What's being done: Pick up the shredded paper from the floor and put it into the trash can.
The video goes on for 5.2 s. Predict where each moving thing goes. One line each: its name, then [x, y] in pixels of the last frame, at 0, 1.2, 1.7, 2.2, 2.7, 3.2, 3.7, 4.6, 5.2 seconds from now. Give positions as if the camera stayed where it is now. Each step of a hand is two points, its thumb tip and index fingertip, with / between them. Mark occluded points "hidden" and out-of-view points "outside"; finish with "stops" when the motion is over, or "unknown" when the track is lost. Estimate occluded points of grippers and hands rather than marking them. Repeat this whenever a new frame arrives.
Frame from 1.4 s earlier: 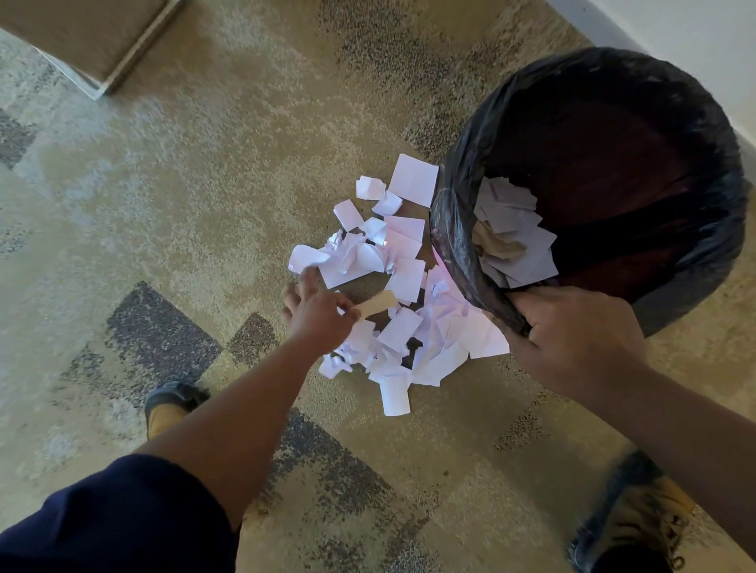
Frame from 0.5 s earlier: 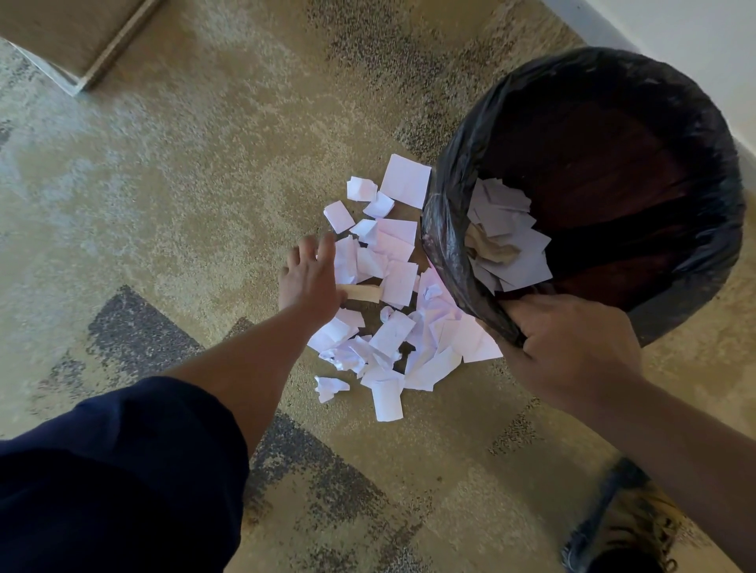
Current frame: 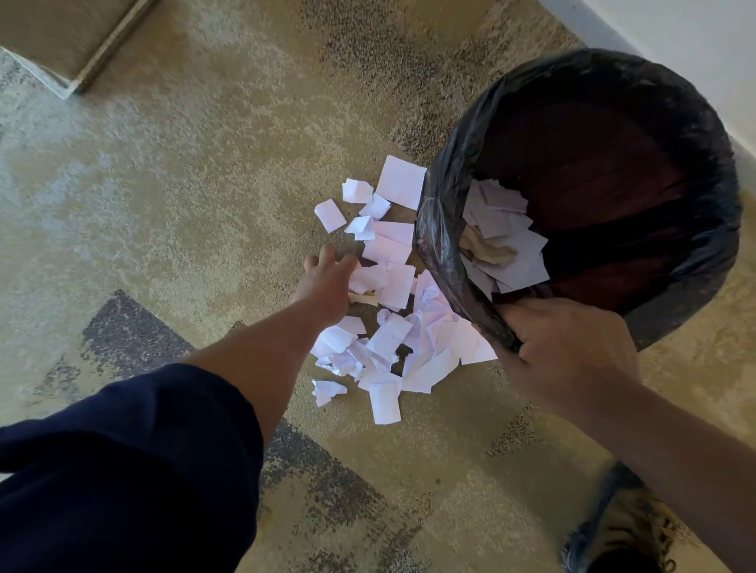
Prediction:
trash can with black liner: [581, 195] [585, 198] [598, 187] [589, 192] [588, 197] [591, 193] [586, 193] [584, 194] [602, 194]
bunch of white and tan paper scraps: [360, 281] [527, 243] [505, 237] [505, 237] [505, 237] hidden hidden hidden hidden
bunch of white paper scraps: [430, 334] [430, 334] [430, 334] [430, 334] [430, 339] [517, 253] [531, 234] [497, 220] hidden
bunch of white paper scraps: [335, 340] [335, 340] [335, 340] [335, 340] [335, 340] [335, 340] [337, 334] [338, 324] [531, 204]
left hand: [336, 294]/[351, 268] [535, 246]/[531, 226] [497, 310]/[480, 238] [452, 348]/[433, 314] [430, 341]/[425, 340] [512, 265]/[508, 255] [515, 255]/[542, 220] [358, 329]/[352, 313] [488, 206]/[523, 196]
right hand: [489, 340]/[519, 346] [493, 338]/[520, 347] [511, 328]/[540, 334] [503, 336]/[537, 342] [508, 334]/[542, 342] [501, 339]/[531, 340] [505, 340]/[529, 342] [512, 332]/[535, 347] [507, 339]/[530, 344]

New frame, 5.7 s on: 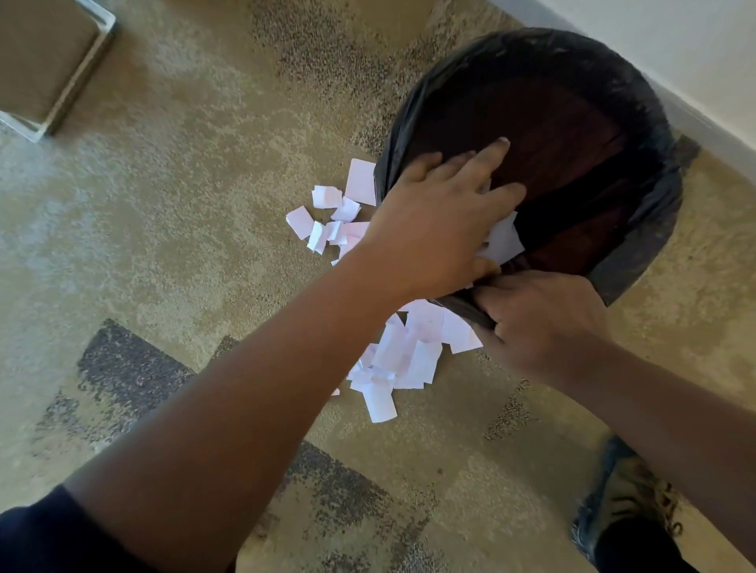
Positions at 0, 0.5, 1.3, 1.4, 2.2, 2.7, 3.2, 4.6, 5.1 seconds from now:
bunch of white paper scraps: [344, 309] [344, 309] [349, 311] [350, 311] [347, 299] [538, 142] [499, 237] [484, 224] hidden
bunch of white paper scraps: hidden hidden hidden hidden [354, 363] [354, 363] [354, 363] [346, 336] [496, 202]
left hand: [487, 250]/[507, 195] [368, 351]/[334, 300] [339, 345]/[348, 321] [348, 346]/[340, 300] [347, 317]/[339, 300] [511, 173]/[486, 154] [479, 207]/[472, 196] [350, 312]/[347, 316] [456, 217]/[473, 187]

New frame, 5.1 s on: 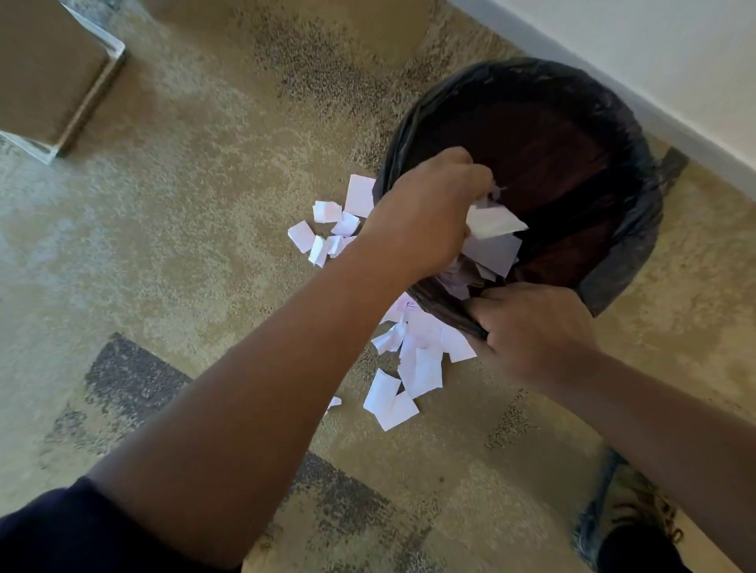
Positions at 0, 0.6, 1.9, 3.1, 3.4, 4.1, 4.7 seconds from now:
bunch of white paper scraps: [488, 220] [469, 229] [469, 229] [469, 229] hidden hidden hidden
bunch of white paper scraps: [390, 401] [390, 401] [396, 389] [399, 328] [497, 262] [470, 253] [470, 253]
left hand: [450, 234]/[465, 206] [341, 370]/[321, 363] [383, 397]/[399, 390] [422, 334]/[416, 329] [465, 259]/[478, 246] [467, 293]/[415, 268] [463, 293]/[414, 266]
right hand: [470, 336]/[485, 331] [468, 328]/[485, 333] [463, 326]/[487, 332] [463, 327]/[486, 328] [467, 327]/[488, 330] [477, 316]/[494, 310] [423, 361]/[405, 351]

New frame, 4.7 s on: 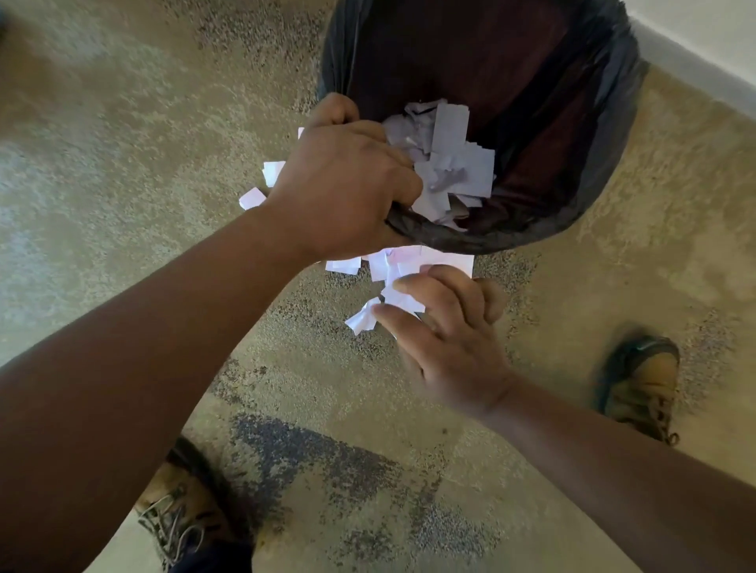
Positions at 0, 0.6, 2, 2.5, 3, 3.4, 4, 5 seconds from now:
trash can with black liner: [480, 100] [475, 126] [475, 102] [480, 111] [479, 113] [483, 103] [480, 98] [479, 107]
bunch of white paper scraps: [425, 267] [418, 269] [450, 175] [450, 175] [450, 175] [450, 175] hidden hidden
bunch of white paper scraps: hidden hidden [393, 289] [393, 289] [385, 290] [367, 302] [442, 128] [445, 160]
right hand: [404, 307]/[384, 299] [398, 298]/[424, 249] [429, 273]/[420, 243] [372, 298]/[427, 243] [391, 300]/[386, 279] [378, 301]/[370, 288] [427, 149]/[488, 56] [390, 347]/[397, 298]

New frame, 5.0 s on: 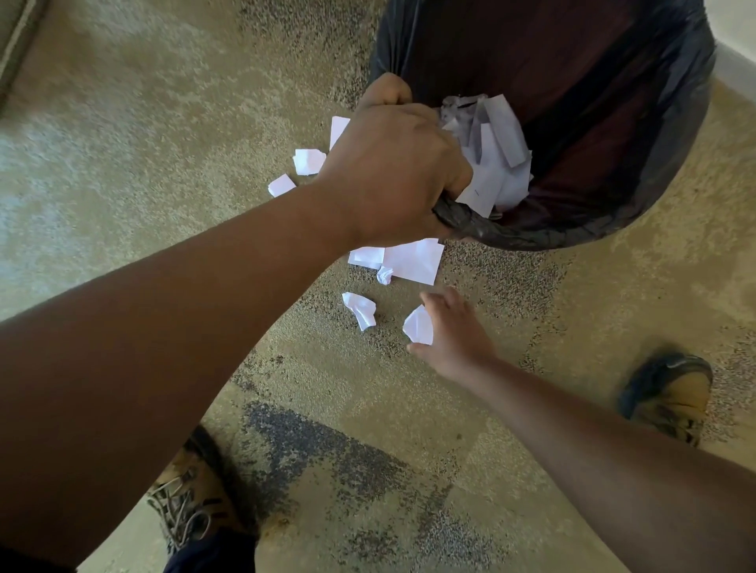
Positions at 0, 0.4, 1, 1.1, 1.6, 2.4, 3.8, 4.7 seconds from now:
trash can with black liner: [542, 94] [547, 99] [544, 76] [543, 78] [539, 87] [532, 93] [558, 54] [562, 23]
small bunch of white paper scraps: [422, 326] [417, 335] [545, 122] [500, 126] hidden hidden hidden hidden
crumpled white paper scrap: [360, 310] [360, 310] [360, 310] [360, 310] [360, 310] [378, 273] hidden hidden
left hand: [477, 221]/[416, 190] [480, 221]/[417, 190] [475, 214]/[425, 192] [472, 219]/[430, 195] [461, 215]/[413, 191] [470, 214]/[418, 189] [520, 211]/[459, 194] [515, 179]/[515, 190]
right hand: [412, 345]/[422, 296] [428, 336]/[420, 325] [491, 123]/[524, 125] [477, 131]/[510, 108] [358, 305]/[354, 302] [396, 277]/[382, 263] [513, 225]/[503, 215] [592, 200]/[576, 204]

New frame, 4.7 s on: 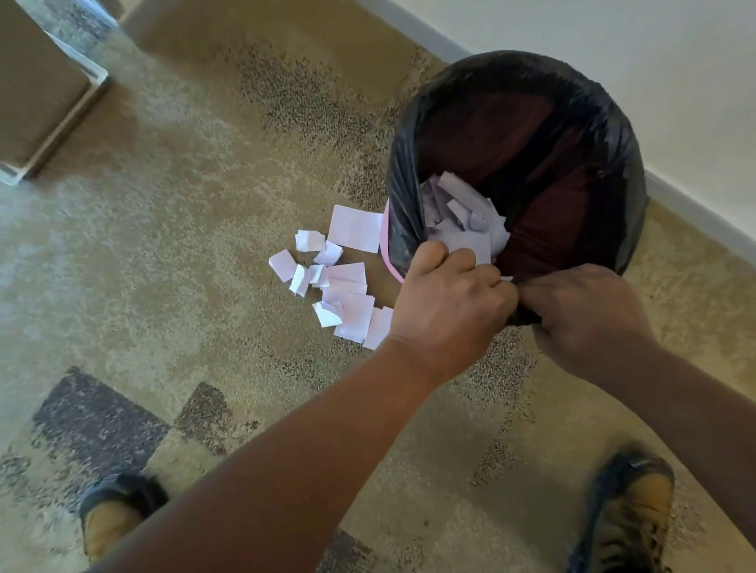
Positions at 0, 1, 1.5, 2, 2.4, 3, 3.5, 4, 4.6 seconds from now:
trash can with black liner: [517, 184] [501, 137] [489, 132] [502, 130] stops
bunch of white paper scraps: [347, 297] [347, 297] [347, 297] [351, 295] [359, 299] [384, 162] [481, 194] [439, 203] [439, 203]
small bunch of folded paper scraps: [298, 260] [298, 260] [298, 260] [298, 260] [298, 260] [298, 260] [298, 260] [298, 260] [324, 295]
left hand: [479, 295]/[478, 307] [384, 290]/[365, 249] [356, 316]/[342, 229] [352, 305]/[357, 240] [354, 286]/[360, 284] [391, 153]/[394, 136] [464, 202]/[485, 180] [315, 247]/[304, 223] [365, 343]/[327, 267]
right hand: [544, 319]/[531, 320] [436, 260]/[478, 271] [439, 258]/[464, 268] [441, 260]/[463, 267] [438, 262]/[457, 264] [438, 258]/[461, 261] [448, 262]/[468, 266] [437, 264]/[464, 265] [437, 263]/[463, 266]

